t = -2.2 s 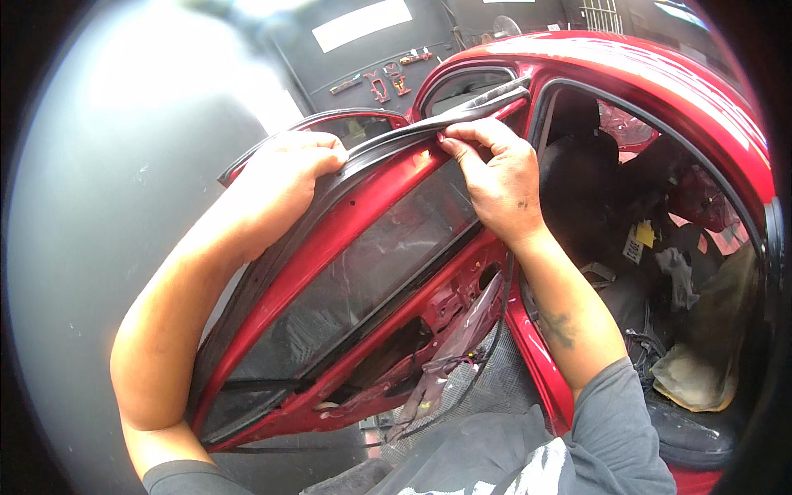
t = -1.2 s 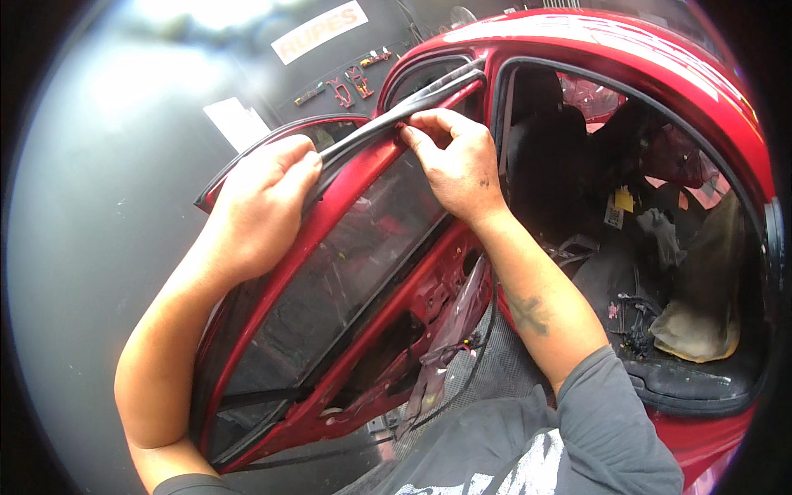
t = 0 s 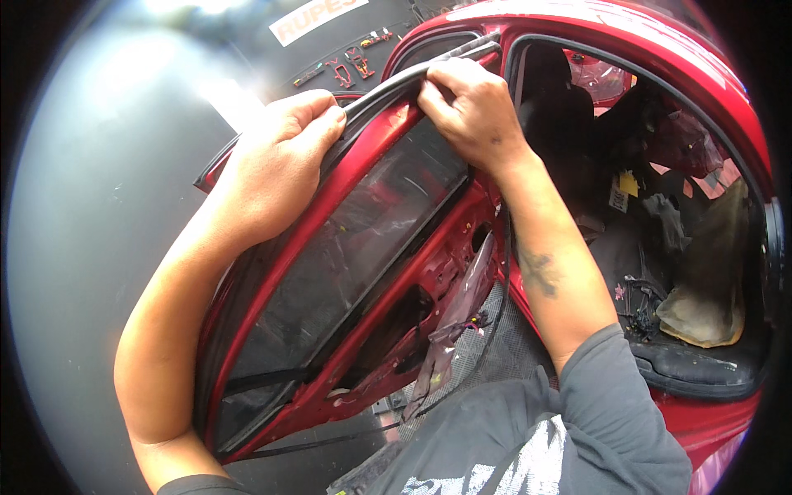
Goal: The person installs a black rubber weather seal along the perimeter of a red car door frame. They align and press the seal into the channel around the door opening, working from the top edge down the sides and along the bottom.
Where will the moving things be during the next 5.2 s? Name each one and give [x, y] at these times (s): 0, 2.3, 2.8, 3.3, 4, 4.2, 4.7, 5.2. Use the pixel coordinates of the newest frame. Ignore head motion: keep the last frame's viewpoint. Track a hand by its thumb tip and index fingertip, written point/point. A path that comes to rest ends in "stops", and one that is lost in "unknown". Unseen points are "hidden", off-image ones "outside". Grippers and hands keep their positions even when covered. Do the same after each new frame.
black rubber weather seal: [356, 114] hidden hidden [242, 173] [324, 147] [329, 150] [340, 145] [345, 149]
small pink plastic clip: hidden hidden hidden hidden [504, 205] [430, 157] [363, 144] [369, 138]
right hand: [428, 87]/[433, 85] [623, 308]/[625, 308] [622, 305]/[620, 305] [625, 292]/[623, 289] [514, 204]/[511, 196] [437, 170]/[434, 159] [367, 149]/[361, 138] [373, 149]/[374, 139]

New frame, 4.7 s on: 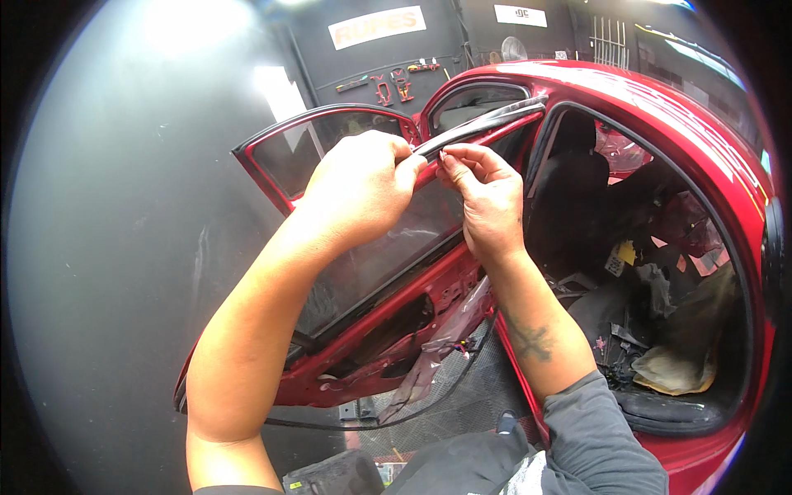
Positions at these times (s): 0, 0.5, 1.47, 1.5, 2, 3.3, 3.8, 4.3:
black rubber weather seal: [427, 148] [430, 153] [430, 150] [428, 150] [350, 178] hidden hidden hidden
red car door: [384, 287] [388, 289] [383, 282] [382, 282] [380, 289] [402, 270] stops
left hand: [416, 160]/[402, 167] [422, 175]/[403, 173] [418, 178]/[408, 169] [414, 179]/[406, 169] [332, 192]/[329, 194] unknown
right hand: [444, 158]/[441, 149] [446, 160]/[447, 154] [441, 154]/[444, 150] [443, 156]/[446, 152] [457, 215]/[457, 213] [569, 377]/[566, 378] [593, 363]/[596, 362] [599, 363]/[599, 360]

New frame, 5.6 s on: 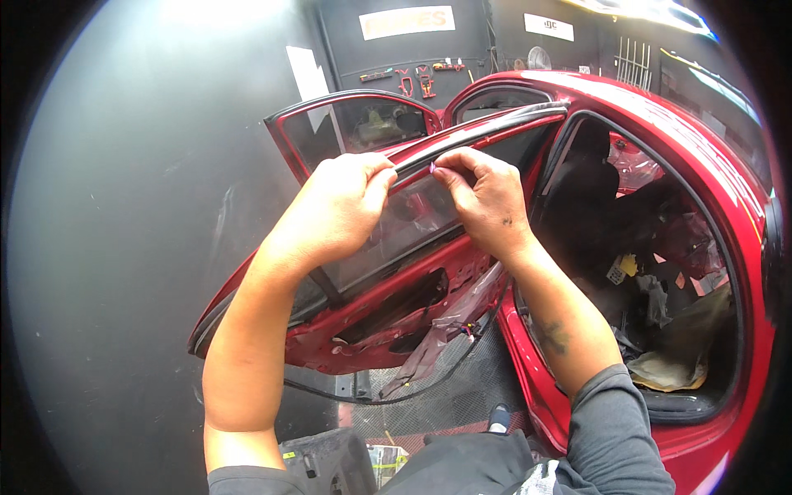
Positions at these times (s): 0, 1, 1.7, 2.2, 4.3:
black rubber weather seal: [408, 166] [419, 168] [417, 168] [418, 171] [513, 245]
red car door: [384, 266] [408, 266] [398, 256] [399, 259] [437, 249]
left hand: [391, 173]/[388, 182] [400, 196]/[396, 189] [398, 182]/[397, 178] [401, 191]/[395, 188] [324, 217]/[320, 198]
right hand: [440, 170]/[440, 163] [438, 165]/[440, 161] [437, 170]/[443, 170] [435, 160]/[445, 162] [586, 337]/[584, 336]

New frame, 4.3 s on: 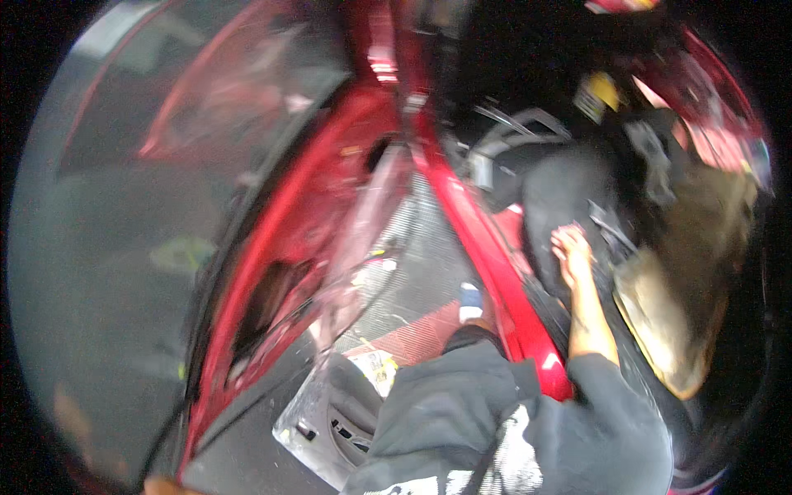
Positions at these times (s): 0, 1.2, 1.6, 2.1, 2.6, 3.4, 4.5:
black rubber weather seal: [403, 136] outside [116, 490] [116, 488] [119, 493] [116, 487] [131, 490]
red car door: [254, 223] [230, 277] [236, 261] [242, 252] [245, 244] [248, 227] [238, 242]
small pink plastic clip: hidden outside [115, 489] [108, 488] outside hidden hidden
left hand: [115, 493]/[100, 483] outside outside outside/[113, 486] outside/[112, 488] outside/[115, 482] outside/[143, 489]
right hand: [562, 234]/[560, 228] outside/[124, 494] outside/[113, 486] [114, 491]/[112, 491] outside [112, 486]/[114, 491] [123, 491]/[112, 484]

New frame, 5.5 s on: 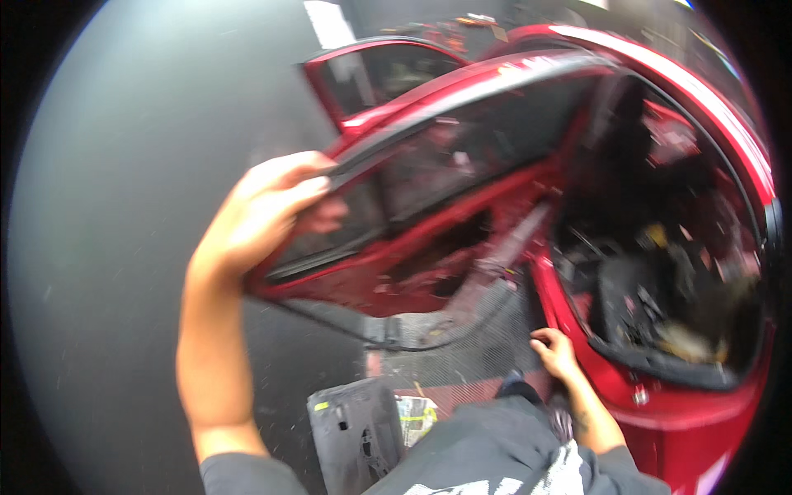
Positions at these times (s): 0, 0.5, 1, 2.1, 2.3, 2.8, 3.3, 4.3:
black rubber weather seal: [359, 158] hidden hidden [513, 239] [523, 234] [305, 75] [333, 178] [332, 191]
red car door: [421, 229] [437, 192] [437, 192] [437, 192] [437, 192] [418, 208] [402, 228] [402, 237]
right hand: [534, 342]/[536, 335] [600, 333]/[600, 334] [625, 320]/[626, 322] [625, 324]/[627, 324] [623, 320]/[624, 321] [598, 279]/[595, 281] [454, 361]/[450, 358] [362, 190]/[362, 186]

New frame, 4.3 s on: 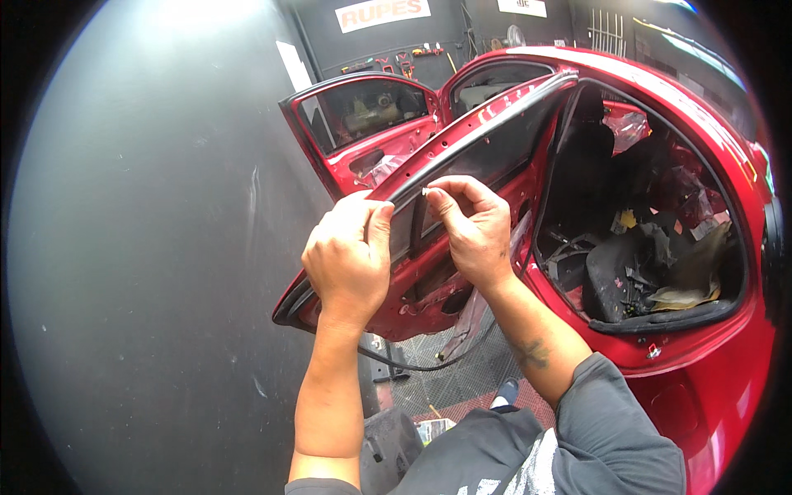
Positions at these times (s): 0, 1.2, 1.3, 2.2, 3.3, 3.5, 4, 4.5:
left hand: [387, 203]/[373, 205] [398, 211]/[384, 209] [398, 210]/[384, 209] [401, 213]/[387, 212] [401, 216]/[387, 211] [402, 217]/[387, 212] [404, 217]/[387, 214] [382, 209]/[371, 210]
right hand: [430, 195]/[427, 192] [432, 193]/[435, 184] [436, 196]/[438, 185] [439, 201]/[445, 193] [436, 204]/[445, 195] [440, 206]/[446, 196] [429, 200]/[448, 201] [497, 239]/[503, 232]

